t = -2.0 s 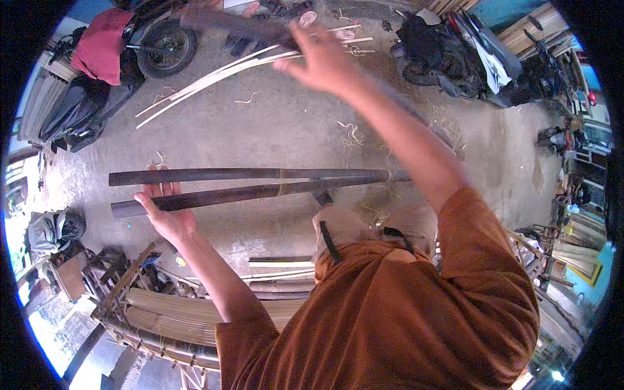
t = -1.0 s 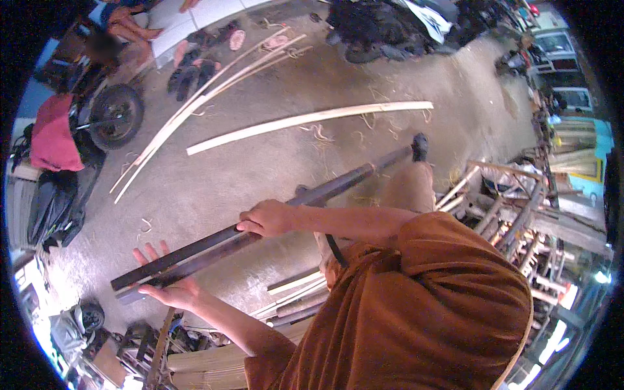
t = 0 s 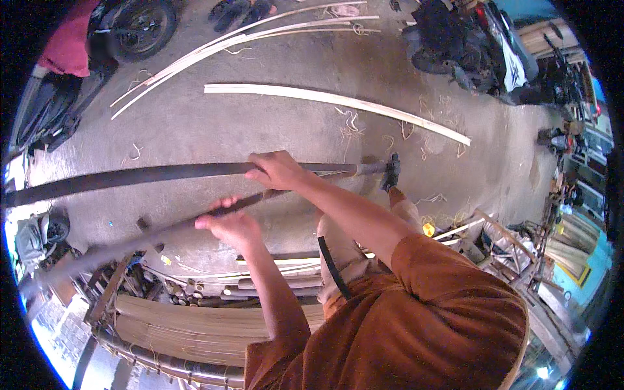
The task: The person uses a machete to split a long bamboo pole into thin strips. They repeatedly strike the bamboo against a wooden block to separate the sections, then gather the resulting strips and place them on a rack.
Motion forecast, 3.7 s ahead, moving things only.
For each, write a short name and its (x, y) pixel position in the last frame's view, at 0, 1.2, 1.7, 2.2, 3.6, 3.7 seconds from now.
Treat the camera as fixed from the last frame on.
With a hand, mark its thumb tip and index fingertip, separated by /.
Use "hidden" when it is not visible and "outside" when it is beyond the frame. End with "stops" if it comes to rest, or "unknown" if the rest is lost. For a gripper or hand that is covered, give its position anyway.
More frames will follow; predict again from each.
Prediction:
split bamboo strip, dark skin and pale inside: (234, 169) (305, 134) stops
split bamboo strip, dark skin and pale inside: (224, 210) (437, 215) stops
split bamboo strip, dark skin and pale inside: (341, 98) (341, 98) (341, 98) (331, 107) (314, 212) (328, 222)
split bamboo strip, dark skin and pale inside: (341, 102) (341, 102) (341, 102) (331, 110) (309, 221) (323, 231)
left hand: (195, 227)/(216, 202) (246, 213)/(250, 213) (302, 247)/(302, 248) (320, 248)/(324, 253) unknown
right hand: (247, 178)/(255, 168) (310, 179)/(311, 165) (374, 143)/(377, 139) (364, 114)/(360, 109) (149, 308)/(155, 252) (115, 341)/(107, 285)

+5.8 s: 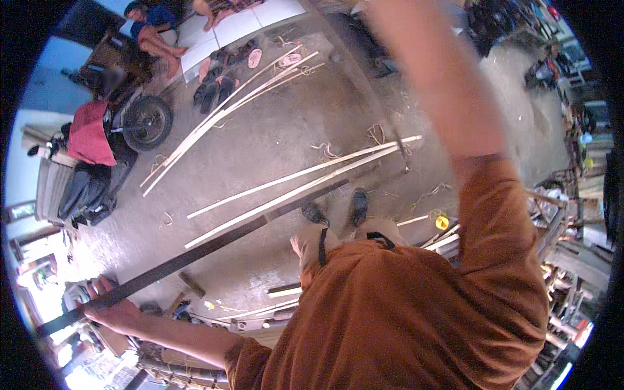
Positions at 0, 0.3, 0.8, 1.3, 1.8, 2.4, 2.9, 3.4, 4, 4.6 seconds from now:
split bamboo strip, dark skin and pale inside: (346, 54) (276, 195) (262, 245) (232, 231) (270, 197) stops
split bamboo strip, dark skin and pale inside: (229, 237) (285, 198) (274, 251) (225, 230) (264, 211) stops
split bamboo strip, dark skin and pale inside: hidden hidden hidden hidden (306, 309) (306, 309) (306, 309) (336, 291) (263, 295) (147, 293)
split bamboo strip, dark skin and pale inside: hidden hidden hidden hidden (306, 310) (306, 310) (306, 310) (334, 293) (263, 315) (170, 270)
split bamboo strip, dark skin and pale inside: hidden hidden hidden hidden (305, 312) (305, 312) (305, 312) (334, 294) (264, 319) (171, 279)

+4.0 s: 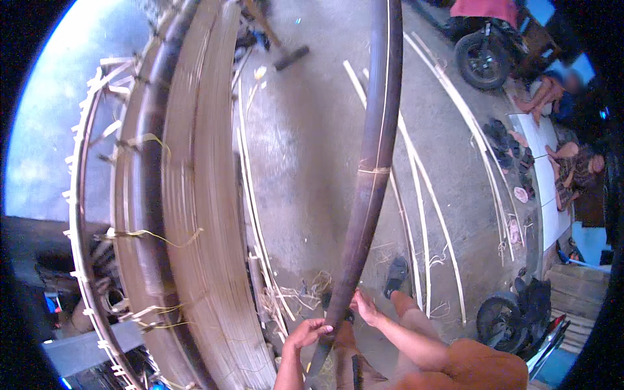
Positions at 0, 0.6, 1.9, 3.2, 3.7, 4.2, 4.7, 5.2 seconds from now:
split bamboo strip, dark skin and pale inside: (378, 175) hidden (461, 49) (515, 155) (395, 100) (487, 192) stops
split bamboo strip, dark skin and pale inside: (372, 175) (503, 32) (379, 78) (233, 187) (313, 157) (368, 135) (410, 99) (381, 115)
split bamboo strip, dark skin and pale inside: (366, 175) (492, 22) (368, 75) (227, 189) (309, 158) (357, 135) (302, 109) (362, 130)
left hand: (331, 327)/(332, 325) (558, 240)/(531, 244) outside outside outside outside unknown

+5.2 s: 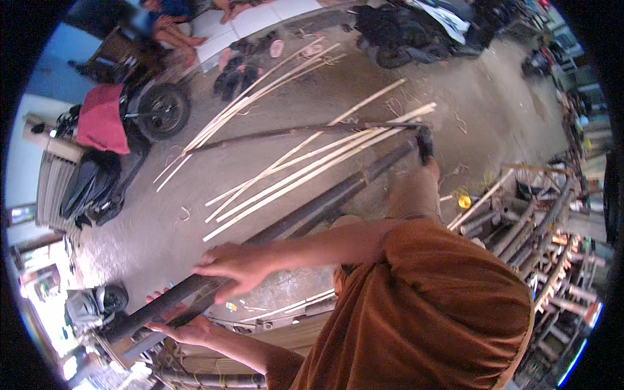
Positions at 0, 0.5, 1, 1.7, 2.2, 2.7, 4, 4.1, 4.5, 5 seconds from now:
split bamboo strip, dark skin and pale inside: (273, 231) (264, 214) (258, 136) (257, 75) (313, 179) (314, 172) (313, 91) (322, 80) (355, 118) (359, 120)
split bamboo strip, dark skin and pale inside: (283, 236) (265, 223) (288, 250) (273, 248) (312, 187) (313, 180) (339, 110) (343, 111) (345, 143) (346, 143)
left hand: (153, 328)/(143, 309) (174, 314)/(169, 284) (243, 303)/(263, 274) (212, 298)/(225, 271) (195, 204)/(207, 205) (208, 198)/(221, 201) (132, 132)/(149, 131) (153, 146)/(171, 141) (177, 193)/(191, 195) (186, 193)/(193, 201)
right hand: (222, 300)/(200, 268) (299, 210)/(306, 192) (266, 144)/(268, 143) (285, 89)/(290, 91) (329, 190)/(315, 172) (342, 181)/(329, 152) (414, 90)/(406, 95) (420, 87)/(410, 90) (410, 114)/(395, 113) (416, 112)/(402, 111)

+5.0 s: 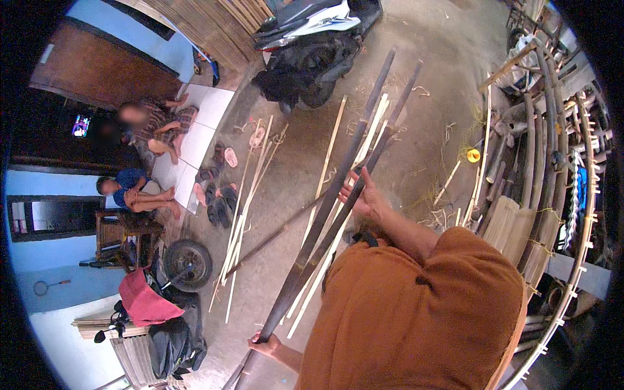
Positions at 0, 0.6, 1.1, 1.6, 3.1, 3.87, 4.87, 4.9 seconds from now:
split bamboo strip, dark skin and pale inside: (324, 214) (335, 200) (354, 202) (349, 208) (332, 278) (354, 249) (358, 238) (360, 238)
split bamboo strip, dark skin and pale inside: (330, 235) (340, 216) (357, 186) (344, 191) (347, 285) (357, 259) stops
left hand: (246, 339)/(254, 342) (263, 331)/(271, 333) (312, 270)/(315, 267) (326, 243)/(334, 237) (357, 260)/(350, 259) (378, 282)/(380, 282) (377, 297)/(379, 294) (374, 301)/(376, 297)
right hand: (364, 167)/(352, 175) (363, 154)/(356, 163) (395, 138)/(407, 139) (369, 162)/(357, 149) (361, 216)/(359, 199) (384, 198)/(387, 185) (394, 197)/(398, 184) (395, 201)/(398, 188)

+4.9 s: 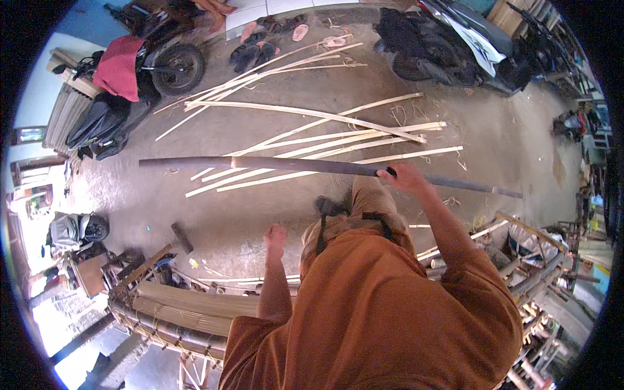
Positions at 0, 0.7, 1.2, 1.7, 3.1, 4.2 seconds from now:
split bamboo strip, dark skin and pale inside: (322, 146) (322, 146) (322, 146) (322, 146) (276, 155) (271, 136)
split bamboo strip, dark skin and pale inside: (322, 154) (322, 154) (322, 154) (322, 154) (277, 157) (281, 169)
split bamboo strip, dark skin and pale inside: (312, 113) (312, 113) (312, 113) (303, 108) (288, 141) (292, 150)
split bamboo strip, dark skin and pale inside: (327, 167) (284, 152) (287, 148) (289, 157) (281, 160) (288, 162)
left hand: (275, 227)/(279, 226) (291, 248)/(294, 249) (309, 172)/(313, 175) (315, 148)/(310, 162) (306, 150)/(308, 155) (313, 156)/(319, 157)
right hand: (381, 174)/(391, 171) (328, 148)/(342, 147) (297, 147)/(301, 144) (326, 119)/(326, 109) (332, 151)/(327, 144) (339, 152)/(338, 141)

